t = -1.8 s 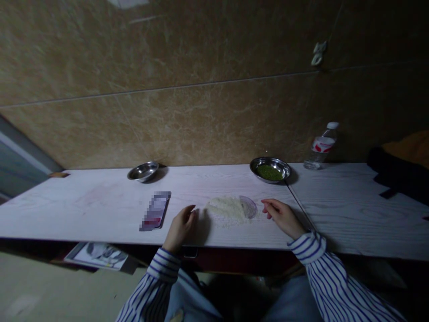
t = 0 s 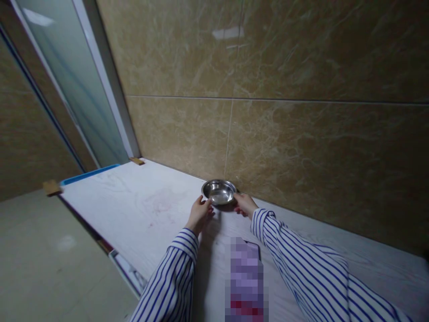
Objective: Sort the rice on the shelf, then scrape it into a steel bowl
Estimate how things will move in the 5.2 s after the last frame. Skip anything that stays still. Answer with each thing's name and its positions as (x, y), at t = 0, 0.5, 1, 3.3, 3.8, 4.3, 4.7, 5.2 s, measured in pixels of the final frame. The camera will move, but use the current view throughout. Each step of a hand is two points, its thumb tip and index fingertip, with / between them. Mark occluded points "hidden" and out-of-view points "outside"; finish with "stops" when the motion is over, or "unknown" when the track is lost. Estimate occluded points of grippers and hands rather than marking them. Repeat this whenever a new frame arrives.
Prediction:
small round steel bowl: (219, 192) (225, 189) (296, 240) hidden outside outside outside outside
right hand: (229, 197)/(230, 198) (242, 198)/(239, 197) (333, 243)/(339, 269) outside outside outside outside outside

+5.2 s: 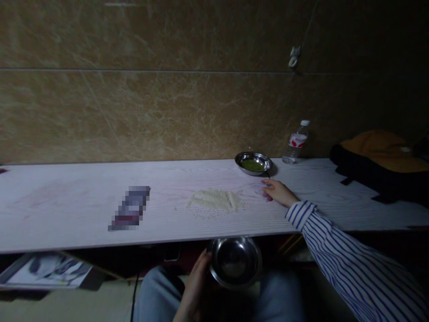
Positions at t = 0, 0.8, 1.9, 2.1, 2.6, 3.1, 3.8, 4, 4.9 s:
clear plastic protractor: (266, 190) (252, 193) (231, 188) (237, 190) (247, 202) (242, 220) (239, 234) (240, 231) (234, 190)
left hand: (210, 250)/(213, 244) (214, 250)/(218, 242) (206, 250)/(210, 242) (211, 248)/(214, 240) (211, 252)/(211, 242) (211, 253)/(211, 242) (211, 254)/(211, 243) (210, 254)/(211, 243) (203, 254)/(204, 245)
right hand: (263, 188)/(259, 182) (252, 190)/(249, 185) (233, 185)/(226, 182) (239, 187)/(233, 184) (246, 199)/(241, 192) (246, 218)/(240, 210) (250, 235)/(239, 226) (251, 234)/(240, 225) (236, 187)/(232, 182)

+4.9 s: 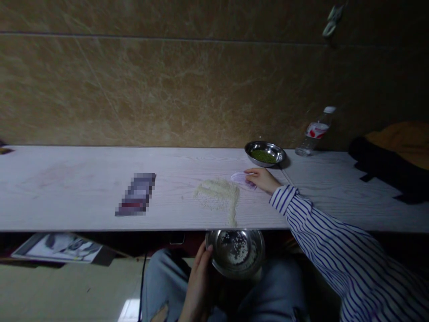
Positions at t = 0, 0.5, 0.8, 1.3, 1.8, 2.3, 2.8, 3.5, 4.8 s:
small round steel bowl: (236, 251) (236, 249) (235, 249) (234, 248) (233, 250) (228, 249) (230, 249) (225, 248) (226, 246)
clear plastic protractor: (243, 181) (243, 196) (243, 211) (241, 218) (253, 205) (248, 197) (238, 220) (243, 171) (233, 189)
left hand: (211, 243)/(212, 234) (211, 242)/(211, 232) (210, 242)/(211, 231) (210, 243)/(210, 233) (211, 243)/(211, 234) (204, 243)/(204, 233) (206, 240)/(206, 232) (202, 241)/(202, 233) (202, 238)/(203, 230)
right hand: (245, 178)/(242, 173) (246, 195)/(240, 190) (246, 207)/(238, 201) (247, 218)/(238, 211) (258, 202)/(251, 196) (251, 195)/(247, 190) (246, 222)/(239, 215) (244, 169)/(241, 164) (235, 185)/(231, 181)

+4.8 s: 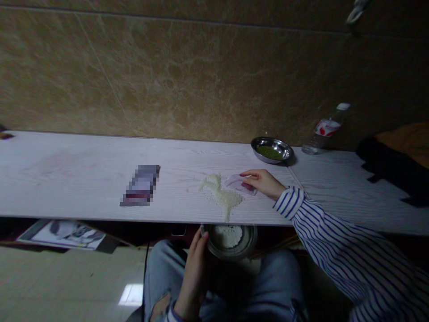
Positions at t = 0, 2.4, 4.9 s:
small round steel bowl: (230, 241) (231, 242) (215, 239)
clear plastic protractor: (239, 184) (244, 210) (199, 177)
left hand: (207, 232)/(207, 224) (210, 236)/(209, 228) (189, 234)/(191, 225)
right hand: (241, 181)/(237, 177) (251, 208)/(243, 202) (198, 171)/(195, 171)

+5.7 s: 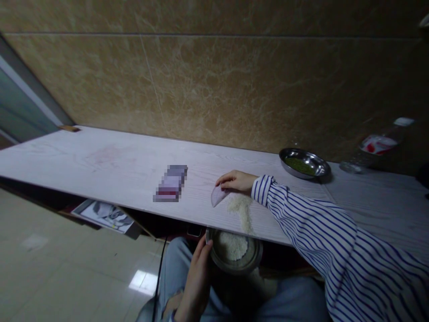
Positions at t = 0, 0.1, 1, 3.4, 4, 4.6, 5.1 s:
small round steel bowl: (235, 250) (236, 251) hidden hidden (248, 252) (246, 252) (240, 250)
clear plastic protractor: (219, 195) (224, 200) (244, 181) (260, 204) (263, 218) (261, 223) (251, 210)
pile of white rice: (241, 209) (240, 209) (252, 223) (252, 223) (257, 234) (256, 238) (245, 231)
right hand: (219, 189)/(214, 188) (223, 194)/(219, 193) (249, 178)/(242, 175) (266, 202)/(260, 196) (269, 218)/(264, 209) (270, 223)/(263, 213) (257, 207)/(252, 201)

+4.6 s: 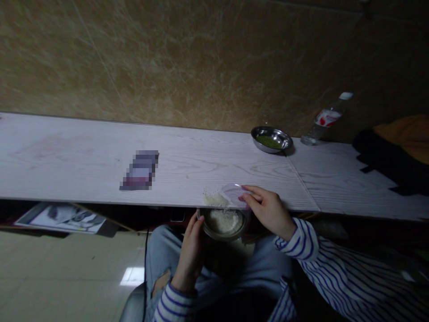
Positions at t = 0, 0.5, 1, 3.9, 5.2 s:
small round steel bowl: (224, 223) (217, 223) (216, 223) (223, 226) (218, 230)
clear plastic protractor: (235, 195) (226, 186) (220, 199) (234, 178) (219, 204)
pile of white rice: (218, 200) (212, 199) (209, 215) (226, 225) (219, 234)
left hand: (204, 216)/(203, 207) (196, 217)/(197, 210) (195, 218)/(196, 212) (201, 218)/(203, 210) (197, 223)/(198, 215)
right hand: (242, 193)/(237, 187) (232, 183)/(227, 178) (226, 198)/(221, 192) (237, 176)/(234, 173) (232, 206)/(229, 204)

